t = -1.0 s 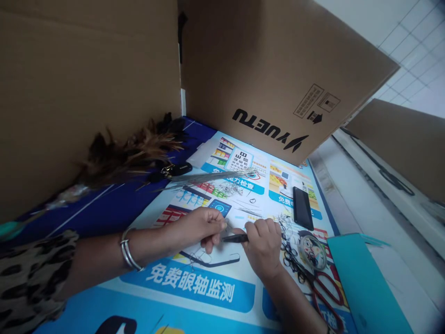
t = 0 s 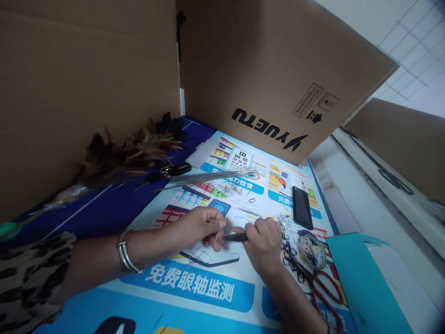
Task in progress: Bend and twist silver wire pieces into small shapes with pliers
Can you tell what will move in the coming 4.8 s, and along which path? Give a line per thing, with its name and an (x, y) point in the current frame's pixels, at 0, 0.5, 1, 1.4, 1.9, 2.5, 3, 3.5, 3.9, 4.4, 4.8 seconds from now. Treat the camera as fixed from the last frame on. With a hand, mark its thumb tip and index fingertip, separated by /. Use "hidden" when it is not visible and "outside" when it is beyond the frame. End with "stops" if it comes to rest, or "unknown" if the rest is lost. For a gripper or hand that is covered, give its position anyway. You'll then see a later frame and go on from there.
left hand: (232, 222)/(223, 233) (228, 225)/(225, 228) (222, 231)/(228, 234) (217, 245)/(233, 245) (226, 218)/(224, 221) (228, 224)/(223, 230) (227, 225)/(222, 230) (227, 225)/(223, 230) (225, 224)/(226, 226) (219, 238)/(233, 235) (222, 219)/(224, 219)
right hand: (243, 226)/(250, 235) (243, 226)/(251, 236) (239, 230)/(246, 237) (246, 239)/(247, 245) (242, 226)/(250, 233) (240, 229)/(247, 227) (240, 229)/(247, 231) (239, 229)/(249, 237) (238, 229)/(246, 238) (240, 241)/(242, 245) (240, 231)/(244, 236)

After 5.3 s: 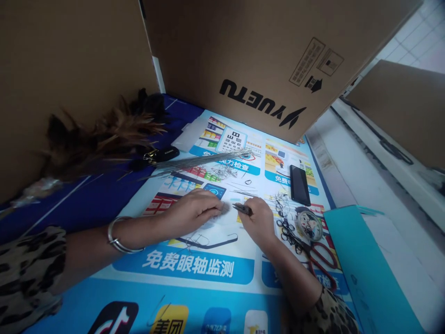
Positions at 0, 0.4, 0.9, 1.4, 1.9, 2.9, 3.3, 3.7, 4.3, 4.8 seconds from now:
needle-nose pliers: (245, 210) (246, 210) (246, 210) (239, 218) (237, 218) (227, 224) (226, 224) (227, 227) (233, 240) (235, 227)
left hand: (220, 210)/(224, 214) (219, 206)/(224, 207) (198, 236)/(203, 235) (193, 240)/(203, 237) (192, 238)/(200, 238) (194, 236)/(200, 238) (195, 236)/(201, 238) (194, 237)/(202, 237) (189, 224)/(195, 227) (192, 232)/(197, 234)
right hand: (240, 206)/(244, 212) (240, 208)/(243, 213) (236, 210)/(241, 211) (240, 218)/(229, 211) (235, 215)/(226, 206) (235, 219)/(217, 204) (233, 218)/(220, 203) (235, 221)/(219, 206) (228, 238)/(231, 225) (228, 219)/(236, 217)

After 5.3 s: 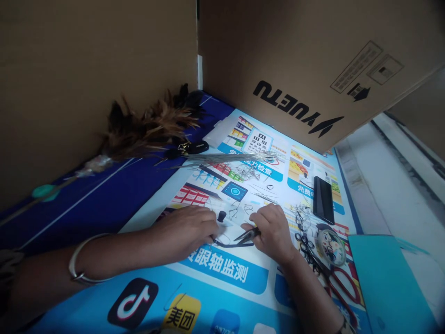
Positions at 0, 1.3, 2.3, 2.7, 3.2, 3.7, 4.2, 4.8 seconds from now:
needle-nose pliers: (250, 234) (246, 237) (254, 226) (255, 230) stops
short silver wire piece: hidden (219, 229) (240, 226) (241, 229) (242, 228) (237, 232) stops
left hand: (213, 236)/(216, 239) (212, 227)/(215, 229) (244, 223)/(240, 224) (245, 228)/(240, 228) (241, 225)/(236, 236) (239, 226)/(234, 237) stops
right hand: (247, 225)/(252, 223) (247, 226)/(250, 226) (257, 217)/(259, 220) (253, 217)/(260, 225) stops

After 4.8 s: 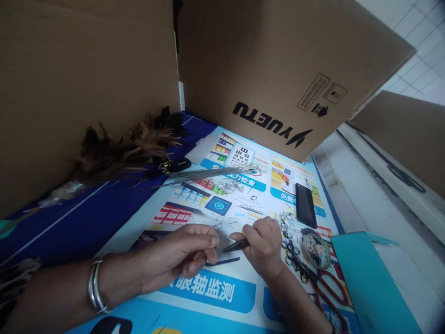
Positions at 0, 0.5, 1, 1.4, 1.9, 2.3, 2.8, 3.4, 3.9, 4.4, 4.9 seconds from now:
needle-nose pliers: (240, 244) (240, 244) (236, 244) (234, 244) (233, 248) (237, 236) (235, 244) (232, 248) (231, 249) (231, 247) (228, 246)
short silver wire piece: (220, 246) (221, 245) (218, 242) (219, 241) (218, 237) (217, 234) (217, 242) (217, 245) (218, 246) (216, 246) hidden
left hand: (218, 241)/(214, 255) (221, 238)/(215, 250) (223, 232)/(218, 241) (217, 240)/(222, 239) unknown
right hand: (236, 232)/(247, 237) (235, 232)/(250, 240) (234, 232)/(246, 240) (234, 236)/(243, 243) (235, 241)/(240, 246) (236, 229)/(245, 236) (235, 233)/(244, 236) (237, 234)/(242, 238) (237, 234)/(242, 239) (236, 234)/(243, 244) (234, 240)/(238, 246)

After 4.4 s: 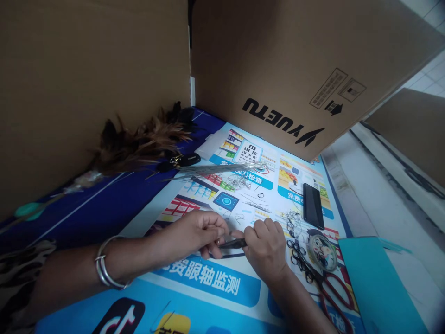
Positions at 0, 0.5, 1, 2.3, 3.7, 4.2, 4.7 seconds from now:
needle-nose pliers: (238, 243) (235, 241) (234, 243) (244, 232) (242, 234) (238, 239) (240, 235)
short silver wire piece: hidden hidden hidden hidden (227, 230) (220, 238) (223, 234)
left hand: (228, 231)/(227, 237) (212, 244)/(232, 238) (210, 248)/(233, 241) (206, 248)/(212, 250) (220, 236)/(216, 242) (216, 237)/(221, 242) (221, 233)/(220, 243)
right hand: (244, 230)/(250, 241) (240, 236)/(245, 242) (241, 239)/(243, 244) (243, 225)/(247, 234) (242, 225)/(248, 233) (238, 229)/(244, 236) (241, 226)/(247, 233)

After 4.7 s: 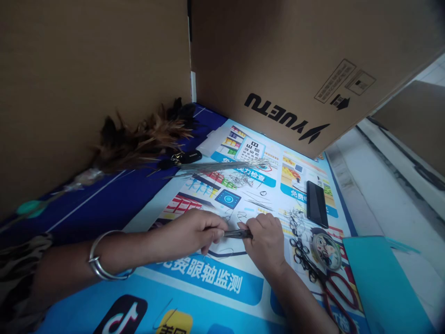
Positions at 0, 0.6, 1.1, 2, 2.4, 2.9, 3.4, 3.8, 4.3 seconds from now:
needle-nose pliers: (243, 234) (241, 240) (241, 241) (240, 240) (239, 238) (240, 239) (242, 235) (241, 240) (236, 241)
left hand: (223, 232)/(222, 242) (226, 228)/(221, 237) (226, 230)/(222, 237) (225, 229)/(223, 239) (224, 230)/(230, 230) (218, 241)/(234, 239) (221, 227)/(228, 229) (228, 221)/(225, 225) (232, 224)/(224, 232)
right hand: (243, 224)/(250, 232) (241, 230)/(249, 232) (241, 230)/(251, 236) (241, 229)/(250, 239) (244, 228)/(249, 239) (249, 239)/(247, 243) (244, 230)/(249, 236) (244, 227)/(250, 230) (242, 229)/(246, 227)

